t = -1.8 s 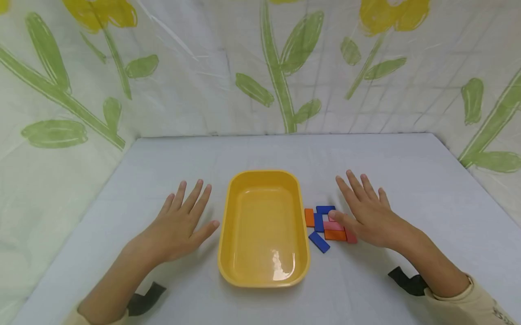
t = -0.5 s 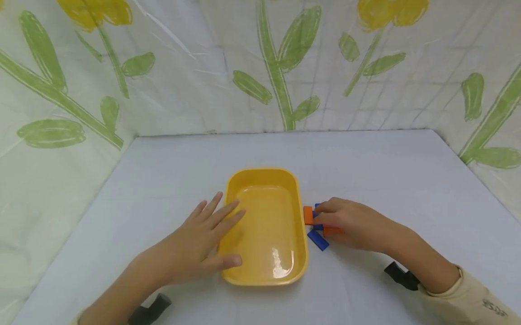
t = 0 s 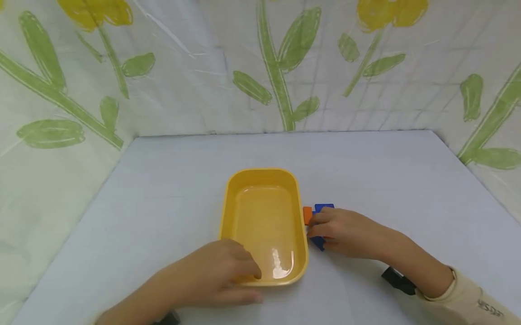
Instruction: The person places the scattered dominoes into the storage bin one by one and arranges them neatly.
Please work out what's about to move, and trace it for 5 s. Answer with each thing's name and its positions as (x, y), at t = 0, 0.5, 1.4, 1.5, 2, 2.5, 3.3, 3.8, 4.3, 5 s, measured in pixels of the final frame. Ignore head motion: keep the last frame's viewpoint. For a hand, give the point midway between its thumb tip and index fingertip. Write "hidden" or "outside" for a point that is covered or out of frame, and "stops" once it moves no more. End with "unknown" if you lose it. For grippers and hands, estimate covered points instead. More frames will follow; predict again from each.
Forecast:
blue domino: (318, 242) (318, 243) (311, 216) (308, 211) (295, 201) (283, 205) (275, 207) (271, 208) (265, 207) (258, 207)
right hand: (314, 242) (316, 248) (305, 221) (302, 217) (290, 207) (280, 212) (273, 211) (269, 211) (263, 212) (256, 212)

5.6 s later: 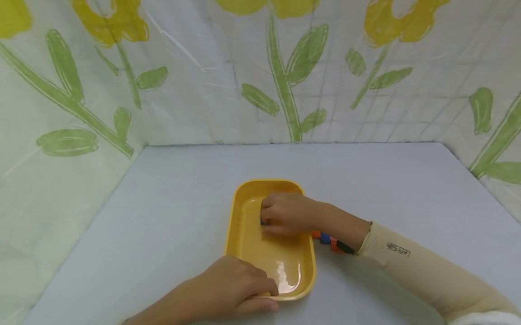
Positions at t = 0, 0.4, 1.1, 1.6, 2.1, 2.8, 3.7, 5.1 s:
blue domino: (262, 218) (256, 213) (249, 210) stops
right hand: (263, 229) (258, 230) (252, 231) (251, 230) (252, 231) (270, 222) (321, 232) (322, 236)

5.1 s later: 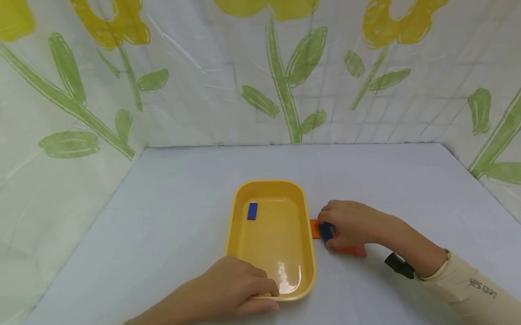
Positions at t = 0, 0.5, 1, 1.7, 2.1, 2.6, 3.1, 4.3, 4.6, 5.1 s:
blue domino: (326, 232) (322, 223) (317, 213) (300, 211) (290, 217) (285, 223) (284, 223) (274, 220) (269, 215) (262, 213)
right hand: (322, 237) (318, 229) (311, 217) (295, 215) (288, 224) (283, 229) (281, 228) (281, 242) (276, 244) (268, 243)

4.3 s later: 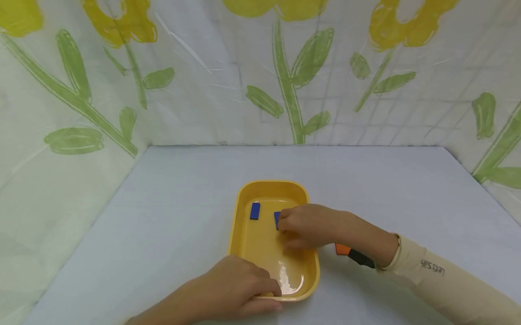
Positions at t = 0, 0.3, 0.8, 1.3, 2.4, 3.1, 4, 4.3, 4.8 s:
blue domino: (278, 220) (272, 215) (265, 213) stops
blue domino: hidden hidden hidden hidden hidden (335, 221) (333, 219) (331, 215) (324, 205)
right hand: (283, 243) (278, 244) (270, 243) (266, 243) (290, 218) (334, 226) (331, 224) (327, 218) (317, 210)

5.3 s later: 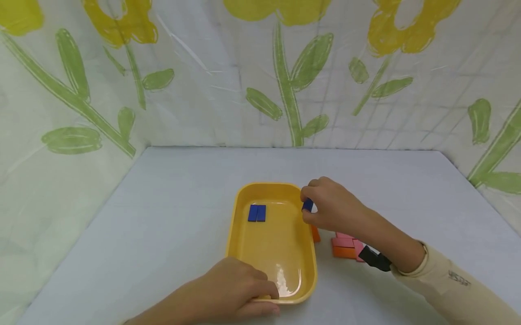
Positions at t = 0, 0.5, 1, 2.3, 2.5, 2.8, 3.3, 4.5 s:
blue domino: (308, 206) (297, 212) hidden (276, 214) (274, 213) (273, 213) stops
right hand: (300, 211) (293, 215) (287, 210) (273, 219) (271, 217) (268, 217) (272, 219) (267, 221)

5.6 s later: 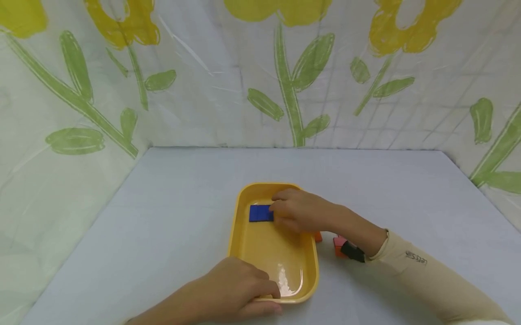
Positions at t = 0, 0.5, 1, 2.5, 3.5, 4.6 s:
orange domino: (340, 252) (340, 252) (340, 252) (339, 274) (333, 258) (313, 225)
right hand: (272, 218) (291, 213) (324, 230) (335, 282) (329, 266) (309, 230)

